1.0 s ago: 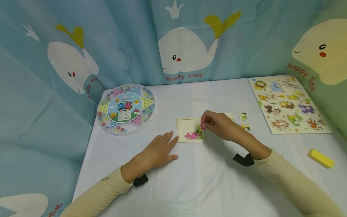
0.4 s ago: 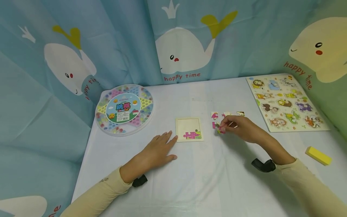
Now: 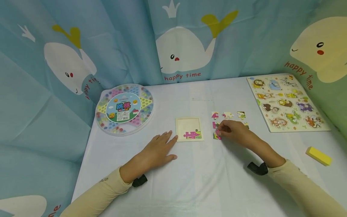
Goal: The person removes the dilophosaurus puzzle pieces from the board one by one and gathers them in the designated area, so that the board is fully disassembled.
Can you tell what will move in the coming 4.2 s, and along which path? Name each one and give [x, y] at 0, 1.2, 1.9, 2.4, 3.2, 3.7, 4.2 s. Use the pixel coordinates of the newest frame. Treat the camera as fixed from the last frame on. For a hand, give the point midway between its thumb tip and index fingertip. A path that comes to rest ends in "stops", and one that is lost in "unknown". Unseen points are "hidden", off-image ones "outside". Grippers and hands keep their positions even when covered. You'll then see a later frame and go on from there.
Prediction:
pink jigsaw piece: [189, 135] [189, 135] [189, 134] [189, 134] [198, 129] [230, 129] [232, 138]
right hand: [225, 134] [198, 135] [197, 136] [198, 135] [210, 128] [242, 128] [242, 136]

